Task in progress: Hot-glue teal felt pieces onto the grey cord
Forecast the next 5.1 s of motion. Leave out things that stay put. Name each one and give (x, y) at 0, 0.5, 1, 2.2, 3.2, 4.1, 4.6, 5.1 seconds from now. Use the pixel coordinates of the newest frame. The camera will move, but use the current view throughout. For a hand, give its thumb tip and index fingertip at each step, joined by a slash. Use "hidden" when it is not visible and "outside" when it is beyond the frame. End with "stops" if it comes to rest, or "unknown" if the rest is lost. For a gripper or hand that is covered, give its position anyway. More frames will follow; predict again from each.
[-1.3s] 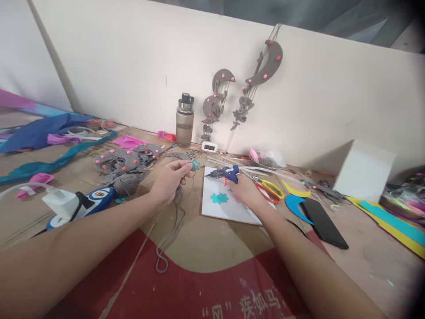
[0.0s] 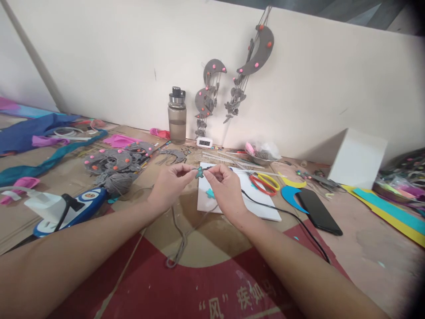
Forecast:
left hand: (199, 171)/(198, 174) (199, 172)/(198, 176) (199, 174)/(198, 179) (199, 176)/(198, 181) (200, 176)/(196, 181) (199, 177)/(199, 180) (202, 178)/(198, 180) (203, 181)/(201, 183)
right hand: (207, 172)/(207, 176) (206, 173)/(208, 179) (204, 175)/(202, 176) (208, 177)/(206, 179) (203, 182)/(202, 182) (204, 182)/(201, 182) (206, 180)/(206, 182) (207, 181)/(208, 184)

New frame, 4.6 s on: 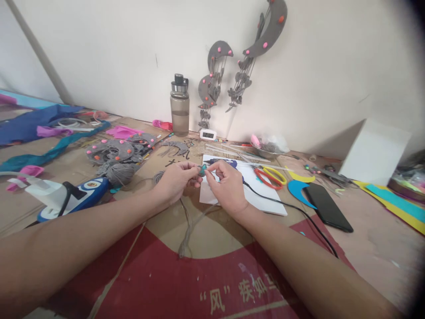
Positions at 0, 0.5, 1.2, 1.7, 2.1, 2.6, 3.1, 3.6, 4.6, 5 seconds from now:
right hand: (209, 172)/(208, 174) (210, 172)/(211, 176) (210, 170)/(213, 174) (212, 169)/(214, 171) (213, 171)/(215, 171) (209, 171)/(210, 173) (209, 170)/(208, 173) (210, 169)/(209, 175) (212, 164)/(212, 183) (213, 163)/(213, 183)

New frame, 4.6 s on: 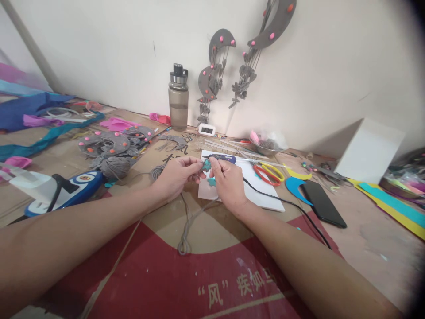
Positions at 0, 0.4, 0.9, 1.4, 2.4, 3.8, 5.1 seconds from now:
blue hot glue gun: (227, 159) (227, 159) (227, 159) (227, 159) (230, 146) (212, 146) (213, 146)
small teal felt star: (207, 165) (208, 165) (207, 165) (194, 152) (188, 143) stops
grey cord: (187, 225) (187, 225) (186, 225) (187, 222) (185, 216) stops
left hand: (206, 165)/(204, 168) (207, 166)/(209, 165) (206, 166)/(206, 169) (194, 152)/(192, 155) (185, 143)/(184, 148) stops
right hand: (212, 158)/(211, 178) (213, 158)/(213, 178) (212, 158)/(212, 179) (194, 174)/(197, 184) (232, 160)/(230, 156) (215, 162)/(215, 149) (215, 162)/(217, 148)

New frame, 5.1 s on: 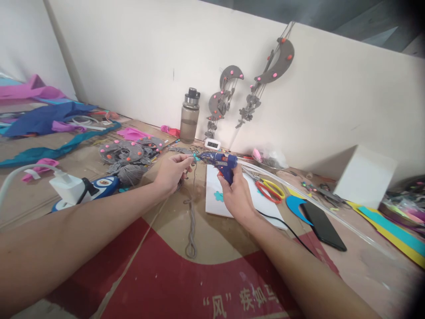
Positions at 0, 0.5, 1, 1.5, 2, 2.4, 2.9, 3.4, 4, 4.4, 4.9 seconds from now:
blue hot glue gun: (222, 162) (222, 162) (229, 161) (228, 174) (237, 177) stops
small teal felt star: (196, 159) (196, 159) (193, 157) (200, 158) (204, 156) (204, 158) (204, 161) (202, 163) (202, 166) (206, 166) (204, 171)
grey cord: (192, 226) (192, 226) (192, 226) (191, 224) (195, 227) (198, 223) stops
left hand: (195, 158)/(193, 161) (195, 159)/(193, 161) (193, 157)/(191, 159) (198, 159)/(197, 164) (200, 156)/(199, 158) (203, 157)/(202, 159) (203, 159)/(202, 162) (200, 160)/(200, 164) (201, 164)/(199, 167) (205, 164)/(203, 167) (205, 168)/(200, 171)
right hand: (223, 176)/(225, 163) (223, 177)/(224, 164) (226, 173)/(228, 164) (234, 173)/(238, 171) (207, 167)/(213, 161) (214, 158)/(212, 163) (211, 161)/(210, 168) (209, 162)/(209, 169) (207, 165)/(204, 168) (211, 164)/(208, 169) (208, 169)/(205, 173)

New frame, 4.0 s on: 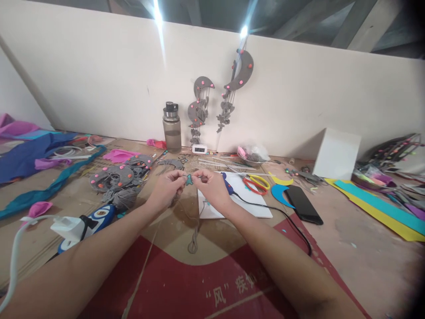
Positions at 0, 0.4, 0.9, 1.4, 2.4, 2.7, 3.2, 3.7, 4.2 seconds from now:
left hand: (188, 178)/(187, 181) (191, 178)/(190, 180) (193, 181)/(189, 184) (195, 183)/(192, 184) (194, 185)/(192, 186) (191, 184)/(191, 184) (195, 186)/(193, 187) (195, 184)/(193, 185) (191, 181)/(189, 182)

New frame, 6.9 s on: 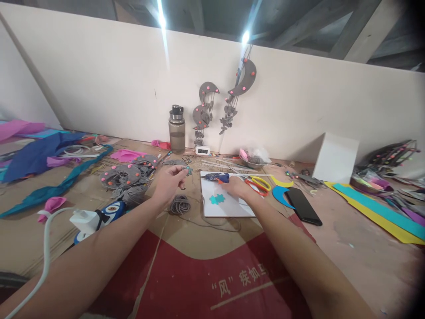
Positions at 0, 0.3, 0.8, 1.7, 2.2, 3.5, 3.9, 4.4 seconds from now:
blue hot glue gun: (220, 178) (224, 165) (219, 166) (209, 171) (208, 171) (208, 171) (208, 172) (212, 169)
right hand: (222, 186)/(225, 188) (222, 178)/(222, 173) unknown

